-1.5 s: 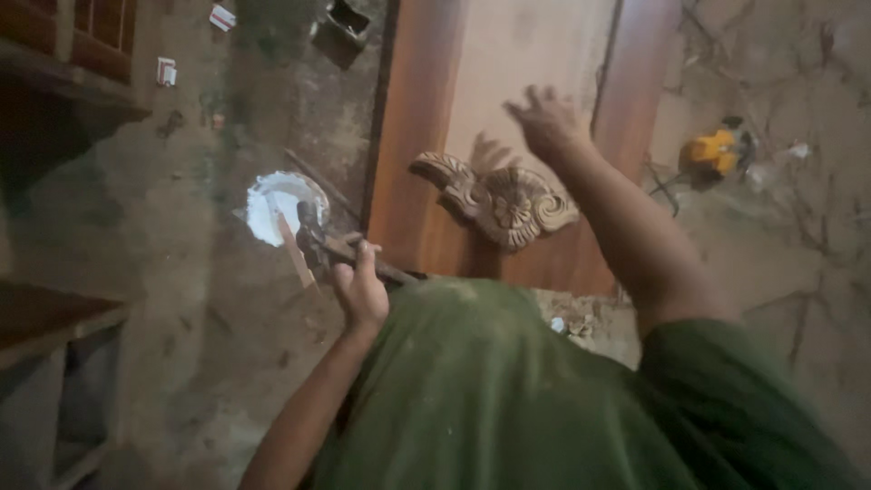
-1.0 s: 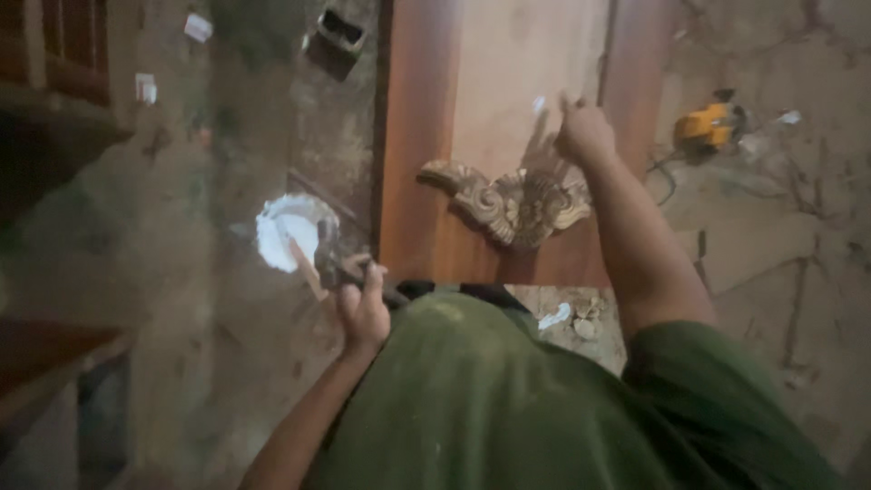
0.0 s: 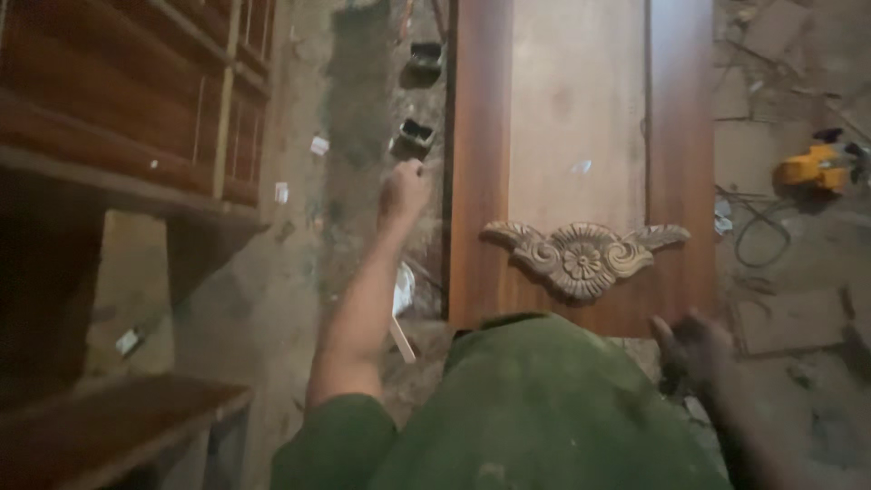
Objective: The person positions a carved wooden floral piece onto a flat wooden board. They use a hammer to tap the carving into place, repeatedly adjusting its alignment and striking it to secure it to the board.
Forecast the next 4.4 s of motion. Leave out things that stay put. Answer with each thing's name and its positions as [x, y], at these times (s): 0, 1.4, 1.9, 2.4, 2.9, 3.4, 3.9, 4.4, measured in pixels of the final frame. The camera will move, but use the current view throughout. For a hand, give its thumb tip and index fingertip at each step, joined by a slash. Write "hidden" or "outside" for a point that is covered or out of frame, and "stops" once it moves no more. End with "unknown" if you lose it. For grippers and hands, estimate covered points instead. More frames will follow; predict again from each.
claw hammer with dark handle: [687, 357] [658, 365] [680, 347] [719, 369] [738, 330] [689, 319] [650, 286] [628, 276]
left hand: [429, 163]/[424, 166] [473, 205]/[472, 205] [527, 254]/[539, 248] [581, 300]/[581, 289] [562, 229]/[558, 222] [578, 230]/[576, 222] [574, 233]/[578, 220] [574, 233]/[564, 219]
right hand: [654, 336]/[667, 341] [612, 384]/[608, 409] [647, 384]/[652, 397] [710, 419]/[711, 420] [726, 402]/[726, 401] [690, 392]/[693, 390] [665, 354]/[674, 343] [646, 342]/[657, 336]

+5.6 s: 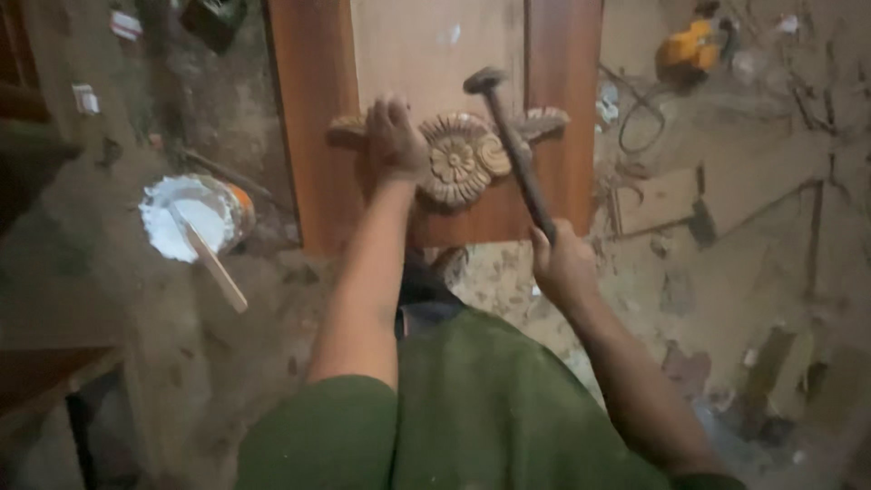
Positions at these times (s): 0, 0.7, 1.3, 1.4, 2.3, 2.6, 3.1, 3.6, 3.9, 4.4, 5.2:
claw hammer with dark handle: [513, 150] [525, 179] [517, 157] [580, 195] [617, 236] [613, 228] [585, 263] [525, 182] [516, 158] stops
left hand: [408, 106]/[401, 87] [408, 112]/[405, 86] [412, 109]/[405, 100] [409, 117]/[407, 98] [392, 103]/[388, 96] [404, 131]/[394, 120] [413, 110]/[413, 103] [419, 102]/[417, 92] [415, 96]/[417, 87] [408, 105]/[412, 88] [408, 106]/[410, 86]
right hand: [540, 234]/[552, 227] [524, 229]/[537, 229] [534, 232]/[544, 232] [539, 246]/[544, 242] [586, 292]/[581, 300] [583, 291]/[578, 296] [570, 287]/[577, 280] [547, 190]/[535, 163] [543, 160]/[524, 134] [540, 157]/[526, 138] [546, 161]/[524, 128]

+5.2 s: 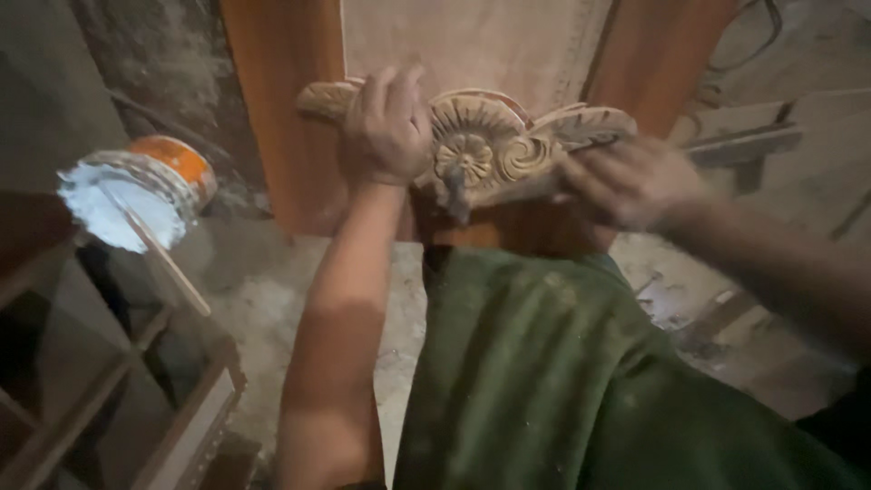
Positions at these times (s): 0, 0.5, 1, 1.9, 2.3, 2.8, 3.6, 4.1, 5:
claw hammer with dark handle: [544, 181] [556, 149] [652, 8] [659, 316] [621, 284] [559, 232] [570, 222] [575, 219] [569, 226]
left hand: [411, 91]/[416, 67] [411, 92]/[414, 68] [408, 89]/[410, 66] [520, 179]/[525, 176] [532, 165]/[544, 154] [535, 165]/[555, 142] [519, 149]/[522, 126] [524, 150]/[526, 133] [518, 155]/[517, 136]
right hand: [579, 193]/[565, 151] [583, 161]/[578, 119] [673, 87]/[686, 76] [602, 357]/[599, 350] [587, 338]/[597, 331] [550, 299]/[564, 298] [559, 299]/[573, 288] [569, 290]/[581, 282] [564, 295]/[574, 288]

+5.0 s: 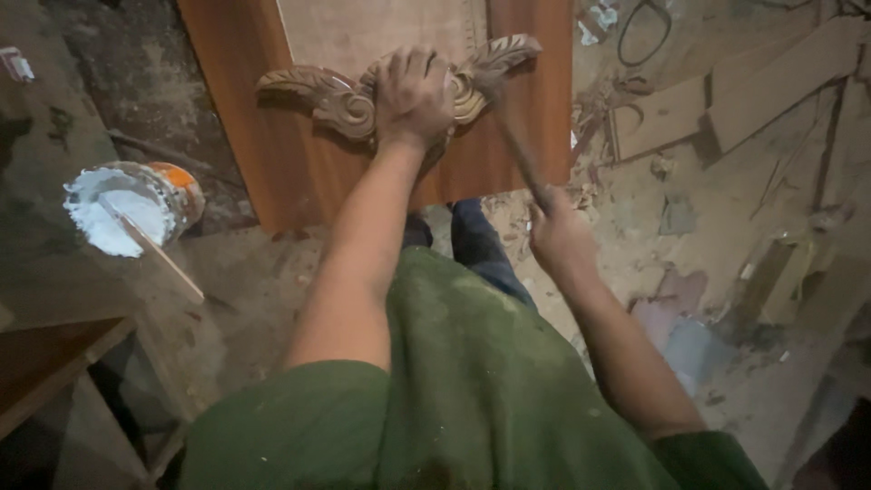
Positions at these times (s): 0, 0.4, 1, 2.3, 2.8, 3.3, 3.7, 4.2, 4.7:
claw hammer with dark handle: [517, 143] [633, 293] [516, 155] [499, 158] [494, 154] [482, 165] [477, 156] [480, 157] [498, 162]
left hand: [449, 86]/[442, 70] [451, 80]/[445, 59] [445, 91]/[442, 63] [193, 89]/[194, 87] outside outside outside outside [264, 108]/[261, 91]
right hand: [537, 209]/[545, 204] [538, 214]/[550, 204] [532, 207]/[542, 193] [477, 209]/[495, 210] [464, 197]/[474, 220] [457, 204]/[481, 196] [454, 207]/[472, 205] [467, 201]/[485, 200] [495, 234]/[505, 232]

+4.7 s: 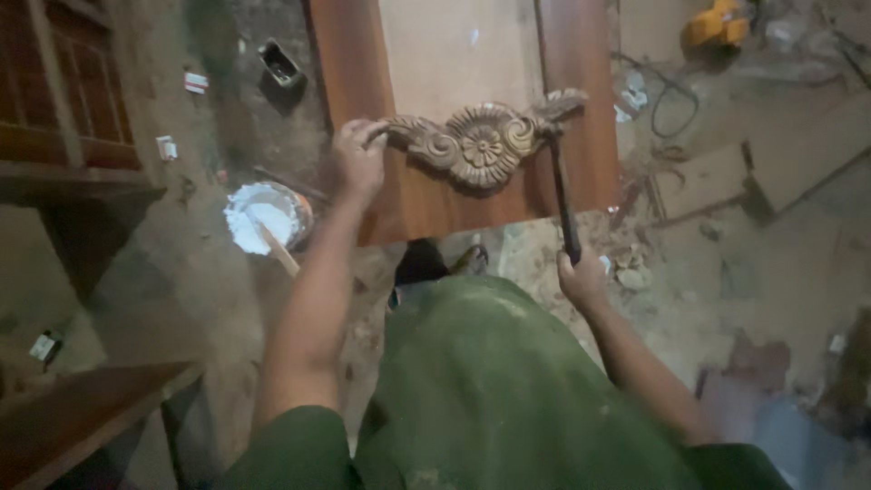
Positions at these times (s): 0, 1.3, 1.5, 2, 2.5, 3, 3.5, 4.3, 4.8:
claw hammer with dark handle: [562, 191] [509, 174] [488, 173] [475, 184] [565, 224] [599, 265] [641, 317] [523, 183] [485, 207]
left hand: [384, 135]/[384, 123] [425, 147]/[422, 111] [427, 146]/[423, 116] [424, 145]/[427, 125] [412, 135]/[398, 106] [411, 140]/[398, 109] [411, 133]/[397, 105] [412, 140]/[399, 111] [415, 131]/[394, 103]
right hand: [562, 254]/[571, 254] [529, 244]/[537, 231] [517, 243]/[524, 230] [511, 247]/[526, 241] [527, 263]/[528, 256] [522, 260]/[528, 256] [519, 257]/[526, 251] [524, 254]/[534, 245] [505, 266]/[514, 270]

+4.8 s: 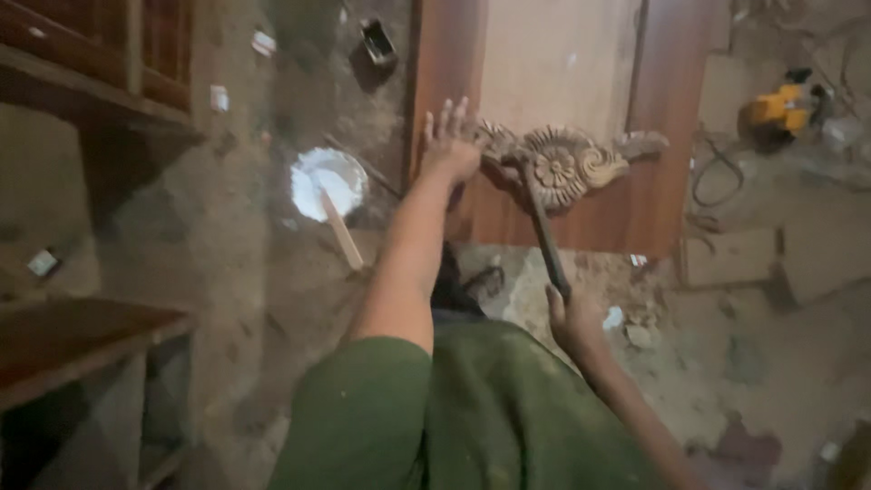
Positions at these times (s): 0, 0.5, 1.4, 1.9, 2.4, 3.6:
claw hammer with dark handle: [542, 229] [481, 286] [43, 166] outside outside outside
left hand: [489, 139]/[474, 108] [301, 221]/[294, 194] [126, 212]/[137, 211] outside outside outside
right hand: [551, 292]/[557, 298] [464, 310]/[475, 323] [79, 196]/[98, 188] outside outside outside

